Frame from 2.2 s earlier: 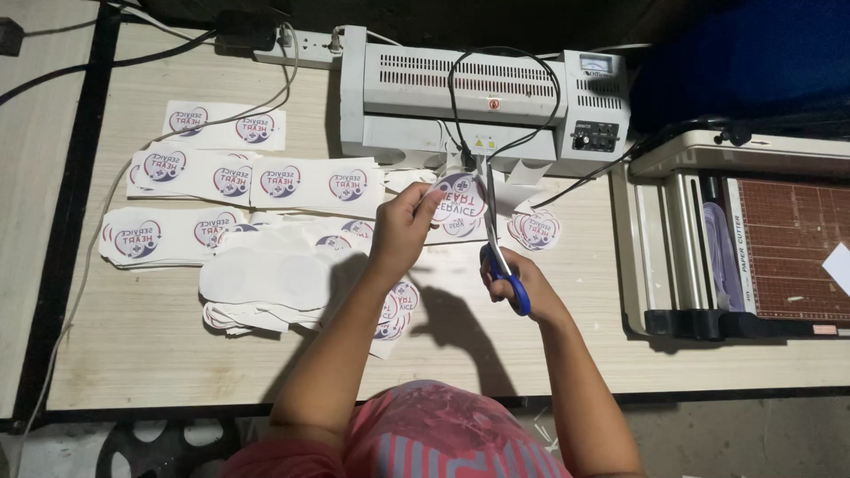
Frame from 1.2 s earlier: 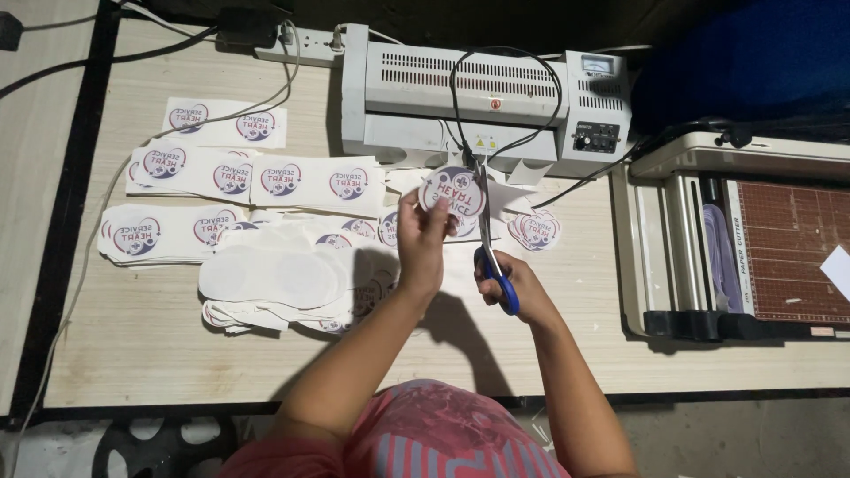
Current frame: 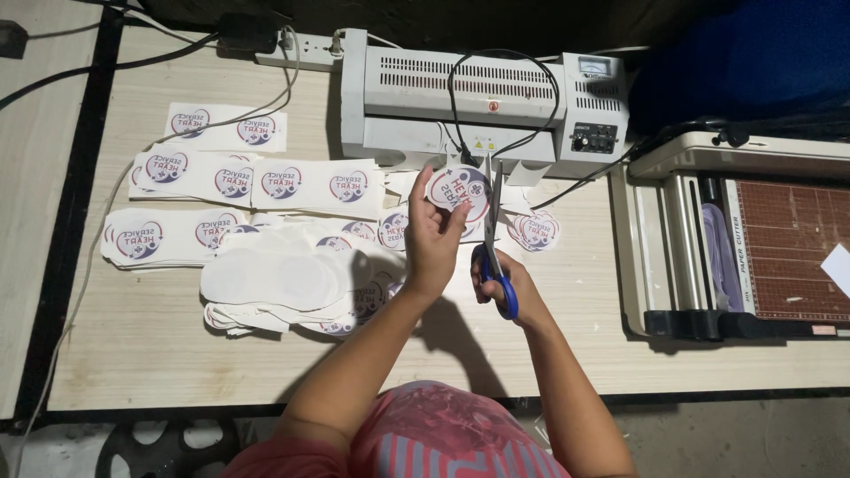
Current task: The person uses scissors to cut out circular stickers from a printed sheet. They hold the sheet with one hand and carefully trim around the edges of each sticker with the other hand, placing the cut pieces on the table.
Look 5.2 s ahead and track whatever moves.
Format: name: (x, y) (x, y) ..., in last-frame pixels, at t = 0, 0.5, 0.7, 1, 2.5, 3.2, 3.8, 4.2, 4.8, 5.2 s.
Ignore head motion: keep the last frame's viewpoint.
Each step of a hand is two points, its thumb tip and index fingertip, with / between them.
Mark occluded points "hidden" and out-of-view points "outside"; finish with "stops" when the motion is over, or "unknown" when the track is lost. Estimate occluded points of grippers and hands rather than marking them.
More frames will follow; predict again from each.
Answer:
blue-handled scissors: (490, 254) (489, 253) (489, 250) (505, 241) (493, 256) (494, 253) (507, 239) (585, 215) (576, 202) (577, 209)
round heart-logo sticker: (460, 195) (458, 188) (458, 185) (467, 207) (457, 216) (454, 215) (436, 203) (535, 223) (548, 219) (549, 226)
left hand: (467, 209)/(430, 167) (459, 204)/(428, 170) (456, 201)/(430, 167) (452, 204)/(435, 160) (466, 207)/(469, 204) (464, 206)/(466, 204) (447, 193)/(446, 185) (537, 223)/(532, 219) (545, 226)/(545, 219) (527, 230)/(528, 219)
right hand: (486, 288)/(475, 271) (484, 288)/(476, 271) (478, 284)/(476, 272) (509, 269)/(482, 249) (489, 302)/(474, 265) (481, 295)/(477, 268) (491, 267)/(504, 260) (557, 220)/(569, 219) (573, 227)/(582, 214) (568, 225)/(580, 211)

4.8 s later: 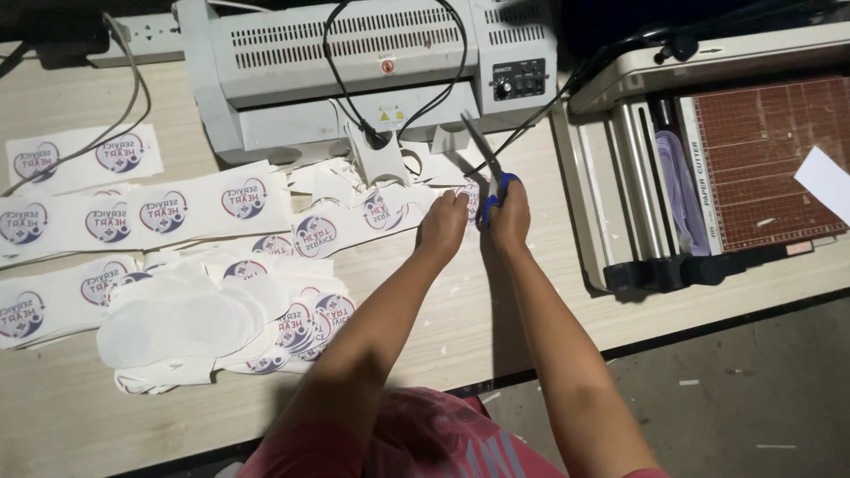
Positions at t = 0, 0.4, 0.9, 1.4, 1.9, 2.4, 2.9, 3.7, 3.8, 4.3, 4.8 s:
blue-handled scissors: (495, 177) (494, 188) (356, 235) (354, 238) (412, 197) (431, 224) (465, 196) (486, 185) (469, 196) (502, 177) (460, 216)
printed sticker strip: (349, 223) (349, 223) (349, 229) (344, 232) (361, 214) (374, 198) (389, 238) (346, 195) (341, 196) (398, 215) (357, 158)
left hand: (465, 210)/(464, 202) (438, 227)/(437, 214) (334, 256)/(337, 251) (325, 261)/(330, 257) (321, 247)/(299, 238) (301, 226)/(318, 216) (341, 248)/(351, 236) (338, 229)/(349, 234) (335, 229)/(347, 233) (308, 226)/(314, 217) (285, 217)/(290, 208)
right hand: (497, 205)/(503, 189) (487, 207)/(497, 190) (373, 258)/(371, 244) (373, 262)/(369, 244) (402, 216)/(404, 210) (408, 226)/(409, 218) (437, 229)/(433, 210) (447, 218)/(454, 201) (435, 233)/(438, 214) (461, 213)/(474, 193) (433, 253)/(429, 229)

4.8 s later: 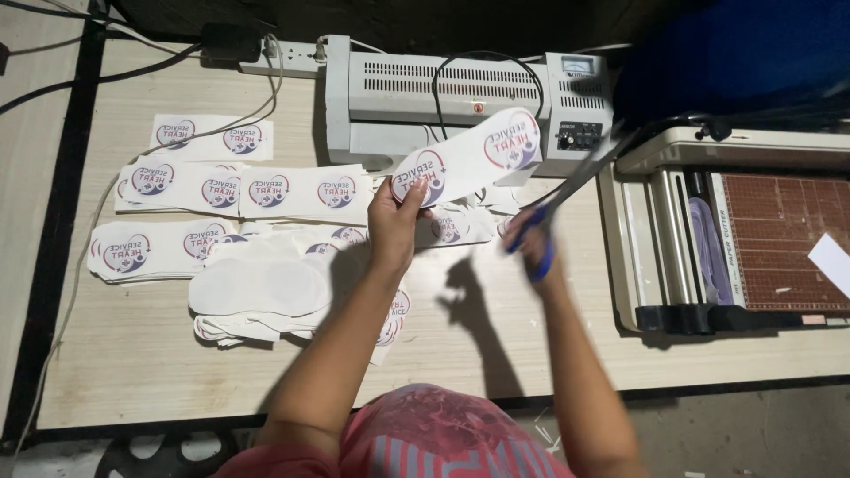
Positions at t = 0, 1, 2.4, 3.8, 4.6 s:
blue-handled scissors: (554, 207) (463, 248) (470, 251) (482, 251) (488, 256)
printed sticker strip: (467, 158) (494, 148) (503, 177) (512, 211) (480, 228)
left hand: (422, 183)/(423, 178) (444, 191)/(447, 188) (443, 190)/(451, 195) (448, 198)/(451, 200) (446, 206)/(444, 213)
right hand: (530, 232)/(521, 219) (470, 302)/(433, 265) (464, 289)/(453, 267) (480, 294)/(472, 271) (503, 308)/(480, 277)

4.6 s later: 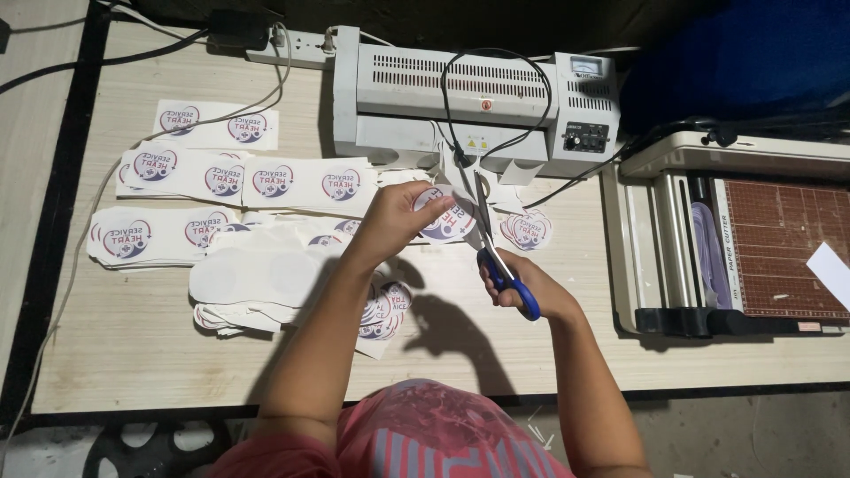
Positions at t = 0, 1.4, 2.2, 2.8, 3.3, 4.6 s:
round heart-logo sticker: (444, 214) (444, 185) (450, 194) (454, 201) (452, 202) (458, 209)
left hand: (452, 203)/(449, 210) (429, 186)/(431, 190) (436, 191)/(433, 190) (441, 196)/(438, 194) (437, 193)/(440, 197) (443, 199)/(447, 207)
right hand: (506, 305)/(482, 275) (479, 288)/(479, 271) (492, 299)/(477, 272) (495, 300)/(474, 271) (487, 300)/(477, 269) (479, 289)/(470, 271)

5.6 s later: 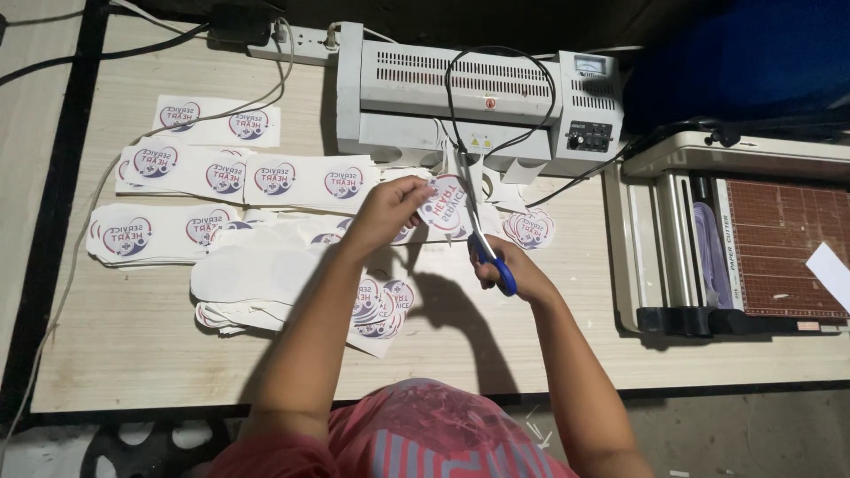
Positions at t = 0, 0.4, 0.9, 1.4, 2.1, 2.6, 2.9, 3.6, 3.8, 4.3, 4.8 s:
blue-handled scissors: (481, 239) (478, 224) (579, 207) (566, 200) (522, 226) (525, 231) (550, 233) (557, 188) (548, 190) (499, 231) (496, 229)
printed sticker strip: hidden (452, 264) (452, 264) (452, 264) (452, 264) (466, 267) (473, 246) (465, 196) (458, 180) (435, 160) (441, 163)
round heart-logo sticker: (442, 204) (432, 183) (517, 229) (518, 230) (527, 224) stops
left hand: (430, 192)/(436, 197) (426, 187)/(425, 185) (522, 217)/(515, 210) (537, 226)/(538, 223) (493, 266)/(484, 229) (492, 264)/(483, 245) (480, 244)/(473, 241) (486, 212)/(485, 208) (479, 198)/(480, 196) (456, 179)/(456, 180) (454, 180)/(452, 179)
right hand: (483, 273)/(476, 260) (520, 246)/(462, 259) (551, 222)/(564, 220) (564, 226)/(572, 217) (517, 253)/(523, 242) (514, 251)/(523, 246) (525, 244)/(534, 243) (521, 208)/(533, 200) (519, 212)/(527, 204) (511, 270)/(476, 248) (510, 269)/(475, 245)

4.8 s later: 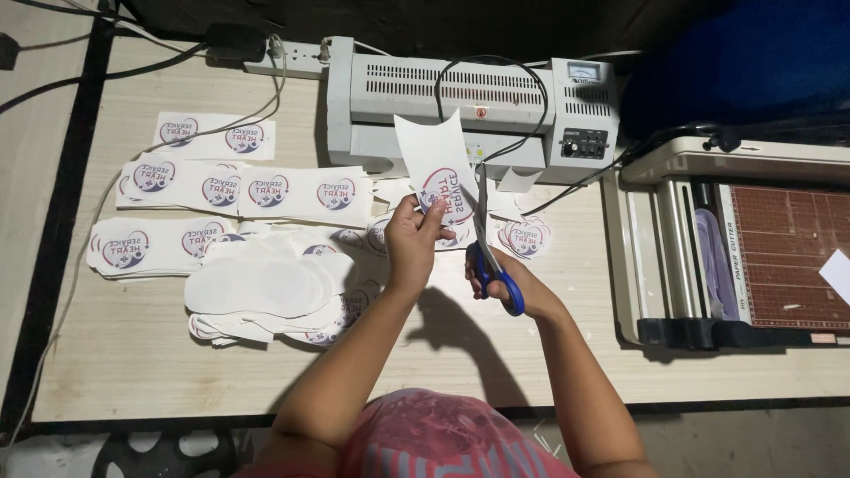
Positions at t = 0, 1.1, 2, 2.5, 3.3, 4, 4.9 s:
printed sticker strip: (440, 179) (456, 180) (462, 191) (467, 204) (437, 218) (438, 221) (455, 209)
left hand: (442, 201)/(441, 200) (447, 207)/(452, 206) (444, 210)/(447, 200) (442, 212)/(445, 202) (428, 201)/(423, 191) (438, 208)/(434, 199) (454, 212)/(454, 207)
right hand: (494, 291)/(466, 264) (491, 286)/(467, 278) (487, 287)/(486, 274) (495, 294)/(486, 273) (484, 302)/(492, 287) (493, 301)/(484, 280) (498, 293)/(485, 276)

